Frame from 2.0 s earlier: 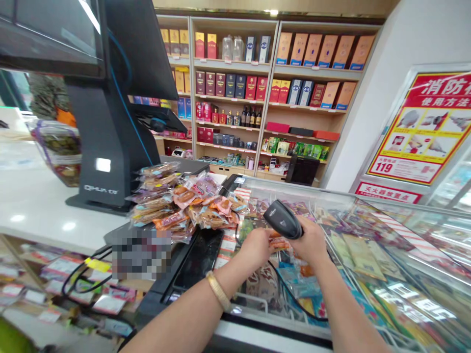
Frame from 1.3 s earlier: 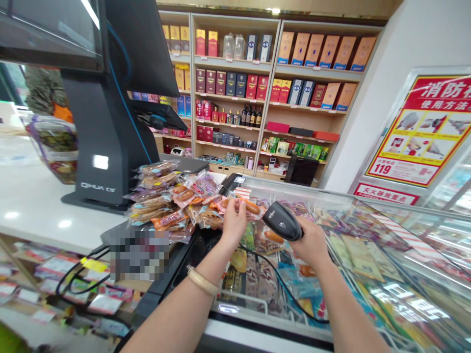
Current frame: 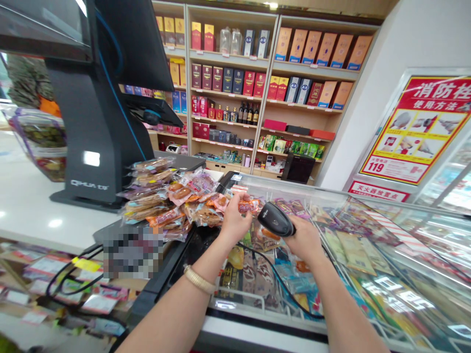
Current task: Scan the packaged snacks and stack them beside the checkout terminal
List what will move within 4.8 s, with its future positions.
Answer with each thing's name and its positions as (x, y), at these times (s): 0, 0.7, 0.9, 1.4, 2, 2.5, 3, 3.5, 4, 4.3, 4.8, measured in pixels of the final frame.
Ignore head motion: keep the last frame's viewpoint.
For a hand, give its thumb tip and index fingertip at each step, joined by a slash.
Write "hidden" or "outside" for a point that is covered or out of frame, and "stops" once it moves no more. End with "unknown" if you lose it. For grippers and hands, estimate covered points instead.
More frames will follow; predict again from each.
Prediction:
black barcode scanner: (277, 220) (274, 219) (274, 218) (280, 214) (280, 215) (273, 221) (281, 215) (294, 206) (293, 207) (293, 209) (282, 217)
orange sausage snack packet: (249, 205) (177, 199) (175, 202) hidden hidden hidden hidden hidden hidden hidden hidden
orange sausage snack packet: (269, 234) (269, 234) (269, 234) (269, 234) (270, 235) (242, 202) (238, 205) (231, 232) stops
orange sausage snack packet: hidden hidden hidden hidden hidden hidden hidden (271, 220) (275, 225) (261, 201) (257, 202)
left hand: (248, 213)/(249, 200) (180, 201)/(183, 197) (167, 210)/(170, 208) (218, 222)/(221, 213) (263, 238)/(266, 237) (245, 201)/(239, 199) (242, 212)/(248, 203) (267, 228)/(270, 223) (268, 227)/(273, 223) (256, 208)/(266, 206) (250, 202)/(259, 200)
right hand: (278, 230)/(278, 225) (276, 229)/(277, 222) (275, 229)/(277, 222) (285, 226)/(282, 220) (285, 226)/(282, 218) (276, 232)/(275, 222) (284, 227)/(283, 219) (295, 218)/(297, 213) (295, 219)/(296, 211) (297, 222)/(296, 216) (286, 229)/(286, 227)

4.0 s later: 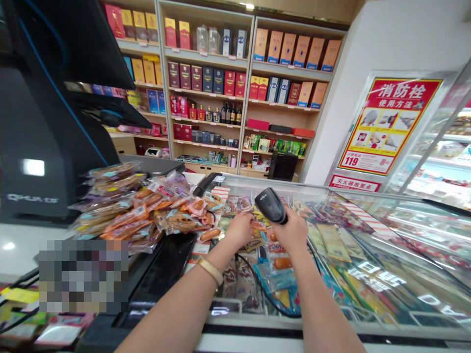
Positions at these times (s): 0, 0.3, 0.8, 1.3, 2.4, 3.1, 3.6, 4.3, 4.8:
black barcode scanner: (271, 206) (272, 208) (261, 217) (275, 206) (292, 219) (290, 225) (295, 222) (295, 223) (287, 228)
orange sausage snack packet: (255, 226) (240, 203) (234, 204) (220, 203) hidden hidden hidden hidden hidden
orange sausage snack packet: (272, 234) (272, 234) (272, 234) (272, 234) (244, 206) (238, 203) (229, 200) (217, 224) (217, 224)
red-labelled snack packet: (277, 249) (277, 249) (277, 249) (277, 249) (277, 249) (277, 249) (277, 249) (257, 210) (260, 210)
left hand: (249, 229)/(254, 224) (234, 211)/(245, 208) (227, 205)/(237, 202) (226, 210)/(227, 212) (254, 206)/(249, 216) (240, 201)/(241, 203) (235, 203)/(238, 194) (258, 216)/(257, 213) (253, 213)/(253, 205)
right hand: (273, 218)/(275, 210) (276, 221)/(275, 215) (265, 229)/(265, 227) (277, 218)/(278, 214) (296, 230)/(293, 222) (294, 236)/(290, 228) (299, 234)/(298, 226) (298, 235)/(297, 228) (295, 239)/(290, 233)

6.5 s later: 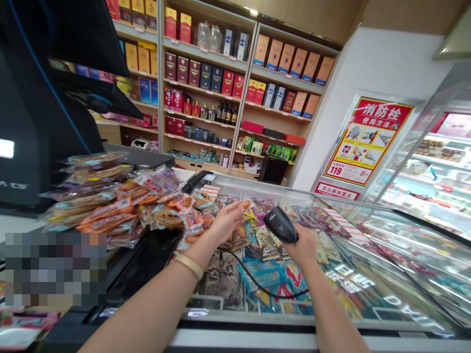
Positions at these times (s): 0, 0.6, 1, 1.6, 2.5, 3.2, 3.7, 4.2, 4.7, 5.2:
black barcode scanner: (280, 225) (274, 228) (275, 229) (270, 230) (259, 247) (243, 256) (244, 253) (238, 226) (237, 231) (261, 215)
orange sausage snack packet: (240, 207) (250, 212) (234, 204) (202, 226) (202, 228) (202, 228) (202, 228) (202, 228) (206, 223) (228, 237)
left hand: (245, 210)/(245, 205) (248, 215)/(246, 203) (234, 209)/(237, 204) (186, 233)/(193, 220) (131, 281)/(144, 267) (136, 279)/(148, 267) (148, 263)/(161, 250) (193, 219)/(195, 211) (196, 222)/(208, 215) (221, 240)/(231, 235)
right hand: (284, 236)/(283, 228) (281, 239)/(278, 231) (280, 239)/(278, 233) (277, 240)/(273, 232) (266, 255)/(262, 245) (254, 262)/(248, 253) (255, 258)/(249, 250) (241, 233)/(241, 225) (244, 239)/(240, 233) (263, 227)/(262, 218)

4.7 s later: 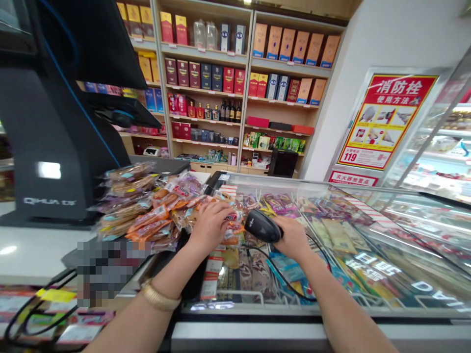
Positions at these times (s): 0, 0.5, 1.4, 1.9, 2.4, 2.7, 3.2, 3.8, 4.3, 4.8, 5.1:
black barcode scanner: (263, 227) (286, 209) (283, 210) (273, 220) (265, 228) (276, 216) (280, 213) (277, 216) (269, 225) (269, 224) (267, 228)
orange sausage snack packet: hidden hidden hidden hidden hidden hidden (235, 237) (236, 224) (235, 219) (229, 210) (229, 211)
red-labelled snack packet: hidden hidden (231, 230) (232, 219) (235, 222) (244, 227) hidden hidden hidden hidden hidden
orange sausage snack packet: (233, 222) (255, 233) hidden hidden hidden hidden hidden hidden hidden hidden hidden
left hand: (224, 221)/(234, 214) (249, 236)/(258, 231) (212, 232)/(229, 227) (233, 225)/(231, 219) (233, 227)/(235, 219) (241, 236)/(243, 225) (234, 245)/(238, 234) (238, 229)/(235, 231) (232, 214)/(232, 219) (238, 215)/(235, 208) (237, 215)/(230, 206)
right hand: (272, 234)/(267, 228) (290, 221)/(287, 212) (288, 221)/(285, 213) (280, 228)/(276, 219) (276, 235)/(270, 230) (282, 227)/(278, 219) (283, 223)/(282, 216) (281, 225)/(280, 219) (274, 233)/(272, 228) stops

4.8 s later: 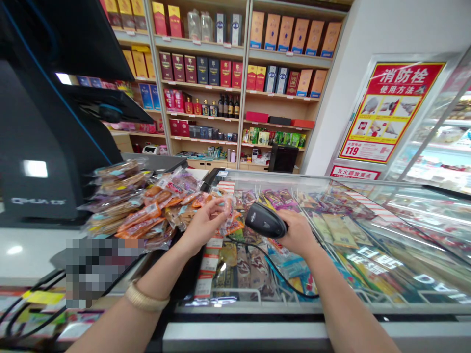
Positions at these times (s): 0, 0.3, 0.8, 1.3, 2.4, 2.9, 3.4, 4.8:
black barcode scanner: (266, 221) (264, 224) (264, 221) (276, 209) (274, 211) (273, 214) (271, 221) (280, 209)
orange sausage snack packet: hidden hidden hidden (235, 235) (237, 238) (234, 216) (234, 217) (256, 232)
orange sausage snack packet: (222, 207) (222, 207) (224, 208) (274, 242) stops
left hand: (233, 212)/(230, 204) (231, 212)/(225, 203) (233, 215)/(228, 206) (242, 239)/(253, 223) (226, 243)/(239, 236) (231, 223)/(237, 216) (230, 223)/(235, 214) (228, 226)/(232, 232)
right hand: (271, 230)/(268, 223) (270, 231)/(267, 227) (272, 230)/(267, 224) (278, 219)/(280, 215) (274, 221)/(276, 215) (277, 225)/(275, 219) (280, 232)/(277, 231) (285, 221)/(282, 217)

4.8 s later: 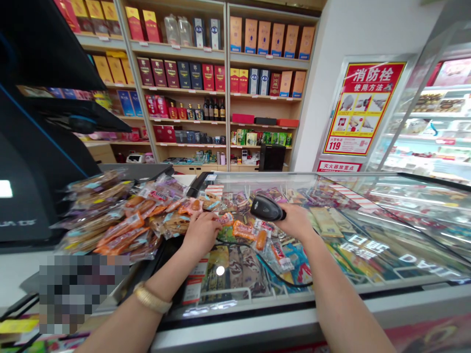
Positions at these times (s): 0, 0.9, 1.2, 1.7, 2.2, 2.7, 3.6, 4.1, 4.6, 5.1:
black barcode scanner: (268, 208) (263, 211) (267, 207) (265, 208) (263, 211) (255, 221) (266, 206) (265, 208) stops
orange sausage snack packet: (224, 220) (233, 222) (247, 226) stops
orange snack packet: (191, 207) (191, 207) (191, 207) (194, 207) (205, 209) (220, 213) (250, 223) stops
clear-wrapped brown snack packet: (175, 225) (175, 225) (175, 225) (175, 225) (175, 225) (175, 225) (175, 225) (179, 216) (188, 213) (193, 210)
left hand: (217, 230)/(222, 235) (223, 231)/(238, 228) (222, 230)/(235, 219) (207, 219)/(206, 213) (206, 208)/(206, 204) (215, 215)/(216, 207) (211, 220)/(219, 208) (200, 225)/(204, 219) (201, 223)/(206, 223) (200, 206)/(195, 207)
right hand: (273, 219)/(270, 215) (269, 221)/(266, 216) (271, 217)/(270, 211) (270, 219)/(267, 213) (265, 222)/(264, 216) (263, 228)/(259, 226) (271, 217)/(269, 212) (268, 218)/(267, 213) (267, 220)/(264, 211) (263, 221)/(263, 214)

